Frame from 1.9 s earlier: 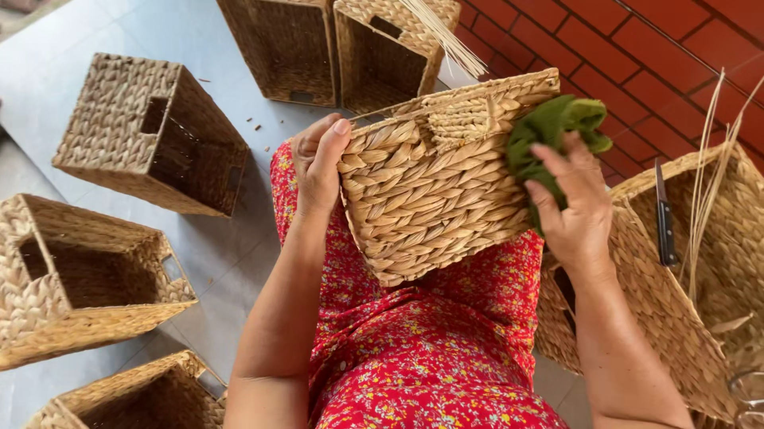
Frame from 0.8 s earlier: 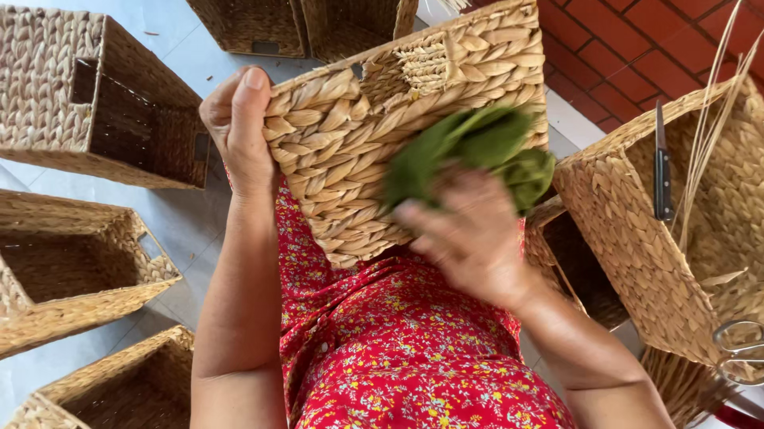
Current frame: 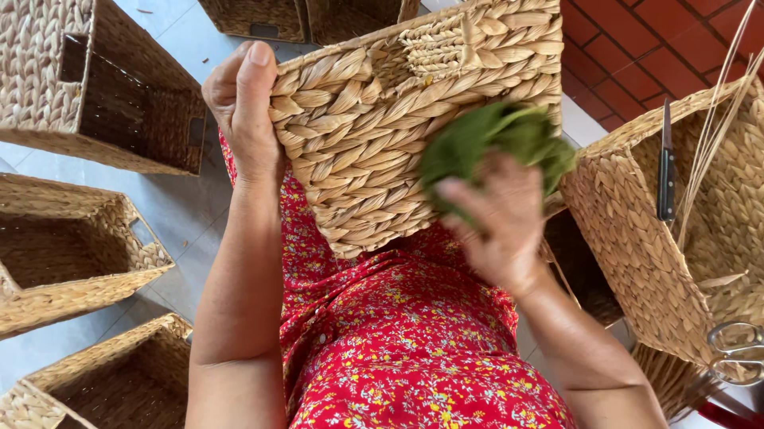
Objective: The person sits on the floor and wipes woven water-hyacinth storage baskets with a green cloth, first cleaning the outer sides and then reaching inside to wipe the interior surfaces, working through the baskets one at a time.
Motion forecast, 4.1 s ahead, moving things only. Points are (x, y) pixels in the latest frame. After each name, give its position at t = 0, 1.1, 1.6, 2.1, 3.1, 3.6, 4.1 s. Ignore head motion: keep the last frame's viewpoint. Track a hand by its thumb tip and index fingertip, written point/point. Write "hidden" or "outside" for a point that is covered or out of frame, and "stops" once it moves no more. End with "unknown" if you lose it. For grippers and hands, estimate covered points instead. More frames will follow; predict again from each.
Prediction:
woven water-hyacinth basket: (412, 125) (401, 92) (434, 96) (422, 103) (393, 91) (373, 87) (388, 83)
green cloth: (492, 149) (349, 197) (574, 124) (505, 177) (529, 130) (517, 107) (278, 5)
left hand: (260, 50)/(260, 95) (229, 36)/(237, 88) (314, 25)/(316, 40) (396, 5)/outside (238, 49)/(230, 18) outside outside
right hand: (444, 219)/(445, 186) (346, 260)/(315, 257) (558, 150)/(578, 133) (533, 130)/(531, 105) (536, 73)/(531, 46) (512, 62)/(509, 50) (273, 111)/(258, 64)

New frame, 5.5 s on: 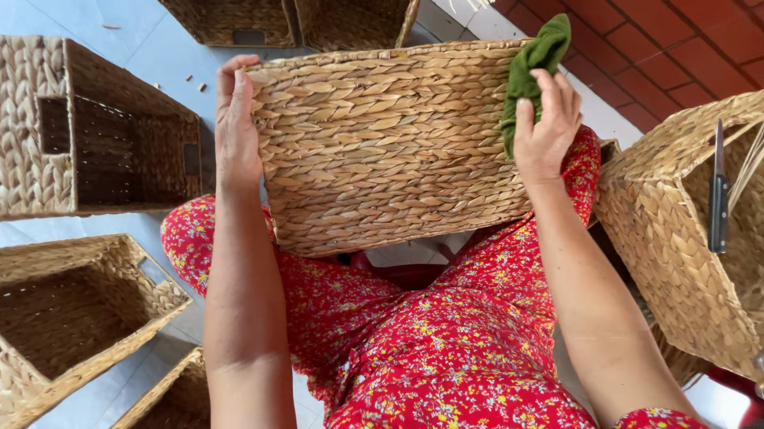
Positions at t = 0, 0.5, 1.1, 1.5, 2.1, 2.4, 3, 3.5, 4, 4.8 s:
woven water-hyacinth basket: (394, 145) (401, 142) (396, 147) (401, 144) (404, 141) (406, 141) (405, 142) (399, 144) (414, 137) (406, 145)
green cloth: (531, 74) (291, 190) (425, 164) (322, 205) (384, 163) (351, 134) (364, 88) (534, 67) (278, 80) (331, 150)
left hand: (238, 70)/(251, 61) (235, 75)/(247, 65) (234, 70)/(243, 58) (235, 74)/(245, 62) (241, 68)/(250, 55) (243, 69)/(251, 55) (239, 71)/(251, 57) (217, 68)/(260, 51) (191, 64)/(254, 42) (199, 68)/(256, 47)
right hand: (525, 90)/(529, 69) (331, 253)/(308, 229) (408, 230)/(402, 211) (363, 261)/(338, 243) (368, 228)/(353, 203) (371, 191)/(352, 167) (344, 148)/(330, 125) (543, 76)/(540, 44) (281, 157)/(253, 118) (332, 208)/(304, 193)

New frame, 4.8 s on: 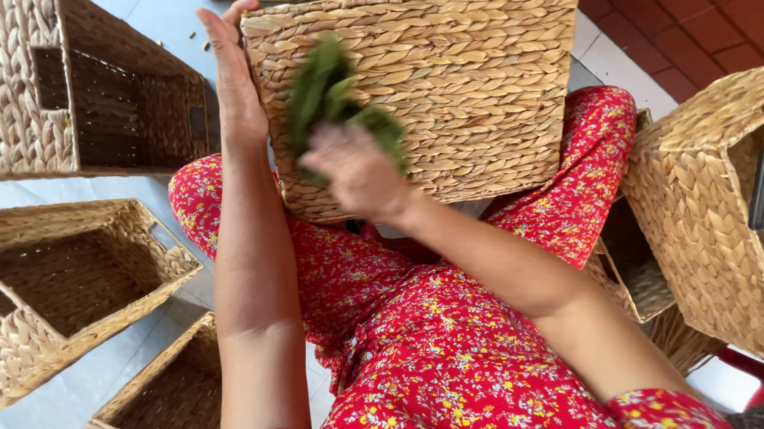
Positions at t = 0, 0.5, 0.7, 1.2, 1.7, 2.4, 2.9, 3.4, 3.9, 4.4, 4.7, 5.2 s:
green cloth: (334, 110) (516, 95) (505, 107) (324, 163) (505, 111) (537, 40) (340, 65) (544, 4) (332, 28) (553, 34) (295, 122) (548, 75)
left hand: (192, 13)/outside (201, 9)/outside (201, 8)/outside (219, 12)/(255, 3) (212, 12)/outside (215, 10)/(257, 2) (213, 19)/(254, 9) (217, 10)/outside (197, 19)/(252, 1) (197, 15)/outside (191, 9)/outside (201, 19)/outside
right hand: (335, 171)/(306, 155) (512, 155)/(500, 119) (485, 177)/(467, 148) (363, 222)/(331, 208) (473, 174)/(464, 141) (524, 75)/(533, 40) (341, 123)/(302, 94) (488, 43)/(497, 0) (351, 73)/(314, 55) (488, 69)/(489, 35) (306, 201)/(274, 177) (518, 130)/(510, 99)

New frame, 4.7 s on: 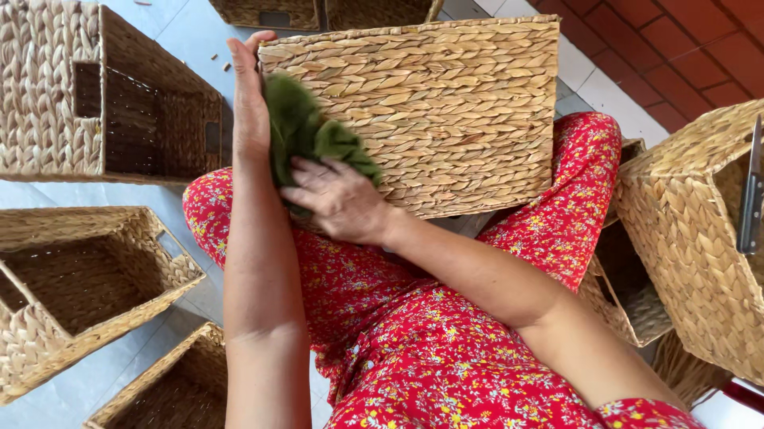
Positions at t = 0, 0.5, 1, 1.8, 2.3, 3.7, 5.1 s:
green cloth: (308, 137) (543, 102) (316, 181) (424, 156) (461, 107) (430, 46) (366, 177)
left hand: (223, 34)/(272, 23) (232, 42)/(268, 20) (225, 45)/(268, 30) (227, 43)/(266, 31) (233, 48)/(270, 35) (227, 42)/(276, 26) (217, 58)/(269, 37)
right hand: (314, 211)/(286, 187) (515, 152)/(508, 124) (324, 246)/(298, 237) (393, 214)/(371, 184) (472, 166)/(458, 139) (385, 89)/(378, 50) (396, 239)/(368, 216)

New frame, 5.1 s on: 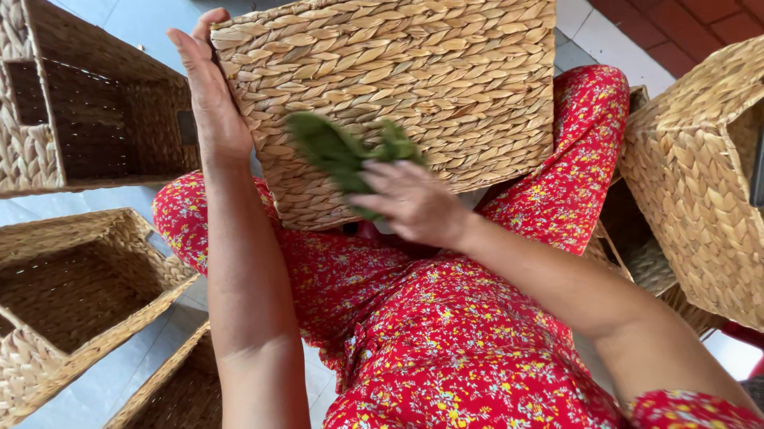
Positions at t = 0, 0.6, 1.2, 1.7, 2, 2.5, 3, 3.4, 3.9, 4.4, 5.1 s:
woven water-hyacinth basket: (389, 105) (388, 105) (383, 95) (400, 112) (422, 89) (490, 91) (433, 106) (468, 103) (482, 132) (487, 134) (475, 137)
green cloth: (349, 157) (401, 148) (520, 56) (563, 82) (598, 124) (605, 92) (612, 58) (619, 28) (733, 133) (351, 176) (346, 183)
left hand: (161, 42)/(219, 9) (158, 38)/(217, 8) (172, 37)/(219, 14) (193, 114)/(212, 80) (164, 342)/(193, 267) (251, 224)/(189, 130) (218, 155)/(164, 132) (259, 200)/(196, 139) (265, 245)/(216, 205) (275, 232)/(223, 190) (271, 220)/(222, 176)
right hand: (387, 220)/(355, 199) (384, 208)/(353, 189) (503, 92)/(501, 62) (569, 55)/(559, 37) (650, 61)/(607, 31) (629, 36)/(606, 8) (600, 46)/(578, 28) (628, 48)/(611, 29) outside (344, 233)/(322, 208) (337, 242)/(324, 218)

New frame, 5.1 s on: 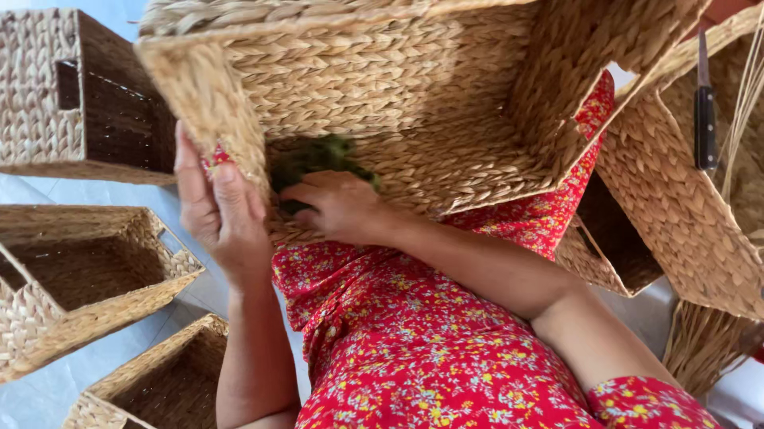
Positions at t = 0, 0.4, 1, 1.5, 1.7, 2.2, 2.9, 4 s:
woven water-hyacinth basket: (412, 101) (389, 116) (383, 112) (410, 100) (407, 105) (388, 110) (381, 112) (397, 80)
green cloth: (316, 164) (466, 119) (345, 172) (388, 149) (312, 159) (459, 129) (490, 128) (460, 122)
left hand: (221, 163)/(182, 125) (214, 163)/(180, 129) (213, 173)/(179, 140) (225, 162)/(188, 123) (219, 165)/(185, 131) (219, 163)/(184, 129) (223, 167)/(188, 131) (270, 177)/(226, 149)
right hand: (306, 219)/(296, 197) (466, 151)/(469, 132) (363, 215)/(351, 193) (363, 192)/(353, 182) (302, 218)/(289, 191) (445, 161)/(451, 143) (481, 161)/(483, 141) (464, 146)/(467, 137)

